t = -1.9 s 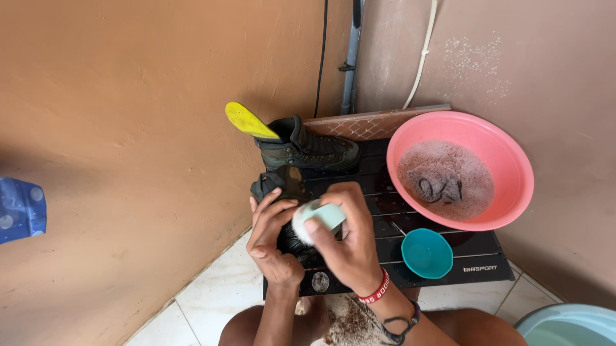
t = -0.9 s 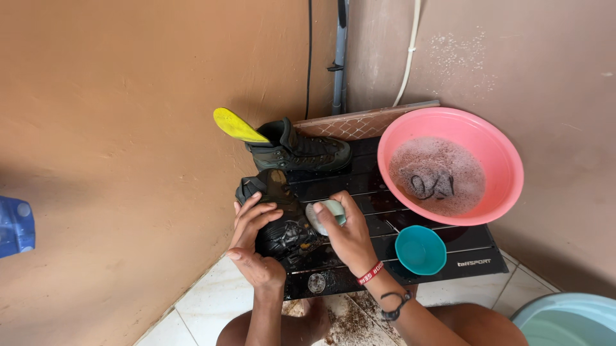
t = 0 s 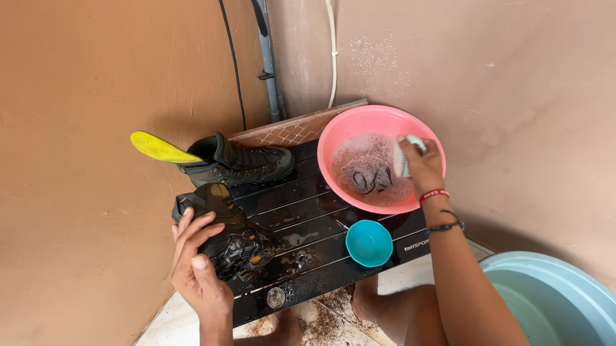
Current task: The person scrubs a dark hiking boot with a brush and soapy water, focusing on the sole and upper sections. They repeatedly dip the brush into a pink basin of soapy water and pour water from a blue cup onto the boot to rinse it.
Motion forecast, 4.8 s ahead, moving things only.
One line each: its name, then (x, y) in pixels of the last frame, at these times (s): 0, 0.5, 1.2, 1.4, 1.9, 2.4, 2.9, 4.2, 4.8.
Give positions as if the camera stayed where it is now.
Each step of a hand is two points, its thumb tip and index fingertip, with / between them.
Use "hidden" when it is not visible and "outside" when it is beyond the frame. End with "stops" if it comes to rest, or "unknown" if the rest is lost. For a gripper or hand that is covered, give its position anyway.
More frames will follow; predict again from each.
mint green scrub brush: (406, 155) (360, 183) (296, 198) (261, 226) (270, 230) (247, 247) (259, 222) (272, 212) (264, 250)
dark hiking boot: (229, 235) (227, 234) (228, 239) (224, 245) (222, 245) (212, 236) (225, 246) (227, 238) (238, 266)
left hand: (196, 258)/(224, 232) (194, 257)/(228, 233) (183, 270)/(241, 238) (181, 275)/(238, 234) (171, 269)/(227, 236) (167, 274)/(222, 237) (172, 277)/(228, 238) (203, 236)/(189, 201) (229, 213)/(253, 229)
right hand: (401, 137)/(413, 142) (354, 193)/(357, 179) (295, 204)/(292, 183) (254, 245)/(247, 214) (256, 225)/(264, 229) (227, 260)/(242, 242) (245, 221)/(254, 220) (257, 216)/(271, 202) (251, 274)/(261, 237)

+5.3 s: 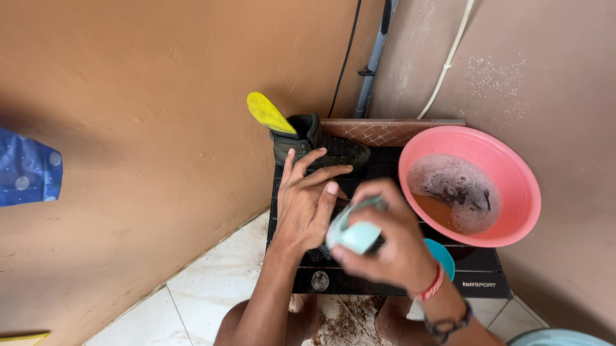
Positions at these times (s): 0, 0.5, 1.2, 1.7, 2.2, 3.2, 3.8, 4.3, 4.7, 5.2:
mint green scrub brush: (354, 231) (367, 211) (367, 206) (364, 203) (353, 232) (364, 208) (401, 180) (388, 189) (391, 178) (377, 186)
dark hiking boot: (322, 245) (332, 234) (328, 227) (331, 226) (327, 236) (333, 230) (326, 196) (338, 199) (348, 203) (348, 207)
left hand: (332, 185)/(347, 199) (325, 187)/(342, 209) (314, 173)/(335, 196) (315, 174)/(338, 196) (329, 177)/(344, 200) (324, 175)/(341, 197) (324, 198)/(326, 160) (352, 212)/(328, 171) (356, 229)/(337, 189) (356, 221)/(342, 186)
right hand: (334, 250)/(349, 225) (352, 214)/(366, 203) (363, 201)/(371, 196) (354, 202)/(363, 197) (325, 240)/(338, 223) (344, 213)/(360, 197) (406, 165)/(410, 170) (374, 182)/(399, 183) (378, 176)/(397, 158) (358, 184)/(378, 167)

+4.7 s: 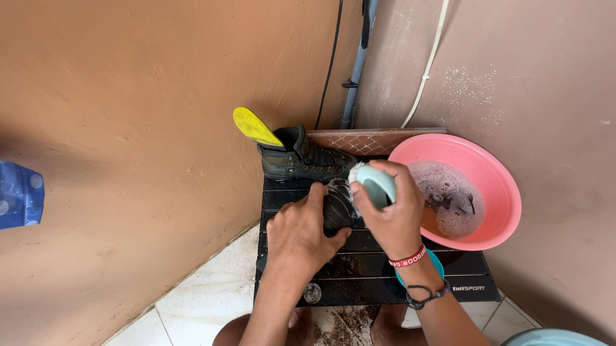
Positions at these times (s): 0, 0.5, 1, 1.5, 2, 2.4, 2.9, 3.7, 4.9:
mint green scrub brush: (372, 185) (358, 194) (357, 192) (360, 179) (361, 176) (348, 179) (341, 177) (337, 196) (326, 199)
dark hiking boot: (332, 211) (332, 215) (338, 218) (342, 215) (347, 222) (320, 217) (314, 217) (301, 217) (292, 215)
left hand: (342, 237)/(321, 198) (341, 229)/(326, 195) (348, 238)/(329, 200) (354, 238)/(328, 201) (358, 247)/(336, 205) (337, 228)/(306, 201) (330, 226)/(303, 194) (309, 211)/(288, 173) (299, 205)/(279, 169)
right hand: (359, 184)/(376, 166) (340, 193)/(359, 175) (337, 198)/(342, 172) (346, 179)/(356, 161) (346, 175)/(354, 163) (336, 178)/(343, 164) (326, 172)/(335, 157) (324, 192)/(335, 179) (314, 198)/(328, 184)

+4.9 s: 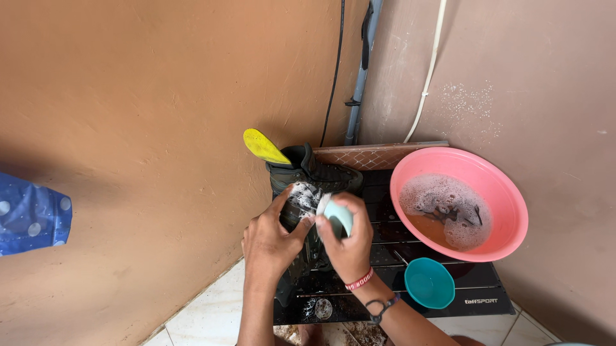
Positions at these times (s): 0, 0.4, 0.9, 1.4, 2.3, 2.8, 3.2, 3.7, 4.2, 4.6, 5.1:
mint green scrub brush: (335, 214) (349, 201) (337, 217) (357, 193) (359, 221) (350, 237) (353, 222) (358, 212) (371, 203) (360, 211) (340, 224)
dark hiking boot: (303, 231) (310, 235) (310, 233) (324, 233) (323, 235) (318, 234) (318, 238) (324, 235) (328, 229) (319, 252) (309, 251)
left hand: (310, 221)/(289, 187) (318, 225)/(295, 192) (319, 223)/(305, 189) (334, 230)/(316, 190) (330, 249)/(332, 200) (334, 265)/(334, 209) (336, 266)/(331, 218) (338, 262)/(332, 216) (330, 217)/(319, 180) (322, 222)/(296, 219) (295, 207)/(280, 215)
right hand: (323, 213)/(336, 199) (339, 197)/(352, 186) (320, 217)/(331, 205) (342, 188)/(353, 177) (343, 239)/(348, 205) (331, 254)/(335, 223) (334, 234)/(338, 209) (346, 203)/(347, 198) (364, 190)/(367, 180) (356, 205)/(360, 187) (333, 220)/(342, 201)

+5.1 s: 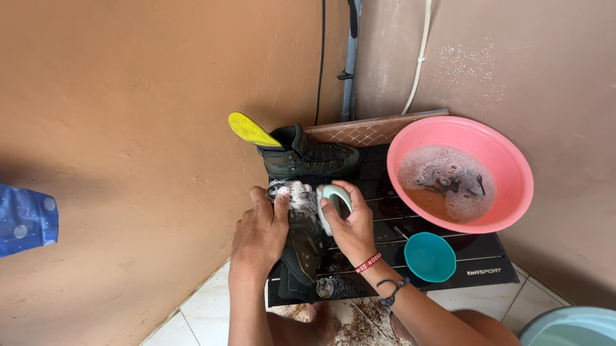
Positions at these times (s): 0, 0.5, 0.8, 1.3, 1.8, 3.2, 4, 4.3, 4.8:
mint green scrub brush: (332, 206) (329, 201) (333, 204) (325, 195) (326, 197) (333, 213) (378, 186) (376, 190) (357, 208)
dark hiking boot: (299, 235) (300, 233) (299, 235) (302, 241) (293, 237) (295, 236) (313, 229) (309, 224) (309, 232)
left hand: (280, 191)/(268, 200) (284, 193)/(271, 198) (284, 193)/(270, 197) (294, 197)/(283, 203) (282, 189)/(267, 192) (299, 201)/(261, 195) (295, 197)/(284, 189) (294, 206)/(286, 187) (290, 204)/(261, 188)
right hand: (323, 202)/(333, 182) (322, 192)/(331, 173) (323, 195)/(333, 180) (307, 202)/(316, 174) (319, 197)/(321, 177) (324, 211)/(334, 216) (370, 177)/(375, 186) (368, 182)/(376, 191) (349, 205)/(358, 204)

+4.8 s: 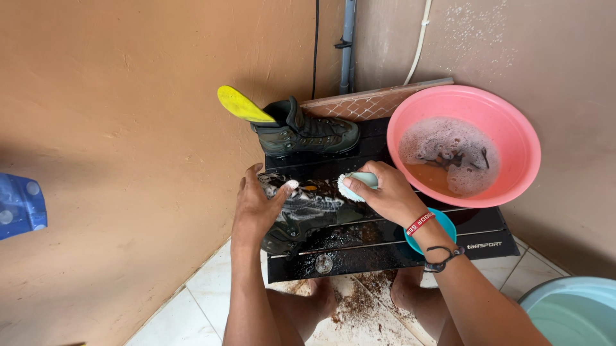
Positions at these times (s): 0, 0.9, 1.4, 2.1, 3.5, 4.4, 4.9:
mint green scrub brush: (357, 185) (376, 172) (372, 171) (372, 167) (367, 198) (362, 200) (357, 192)
dark hiking boot: (308, 210) (317, 210) (319, 207) (320, 193) (328, 186) (320, 185) (321, 191)
left hand: (287, 182)/(257, 165) (308, 183)/(282, 161) (311, 186)/(284, 155) (310, 219)/(301, 150) (314, 176)/(302, 142) (308, 173)/(297, 143) (304, 177)/(314, 168)
right hand: (349, 181)/(358, 181) (372, 162)/(379, 165) (365, 166)/(374, 165) (369, 156)/(377, 162) (358, 199)/(368, 204) (353, 211)/(376, 208) (347, 196)/(360, 200)

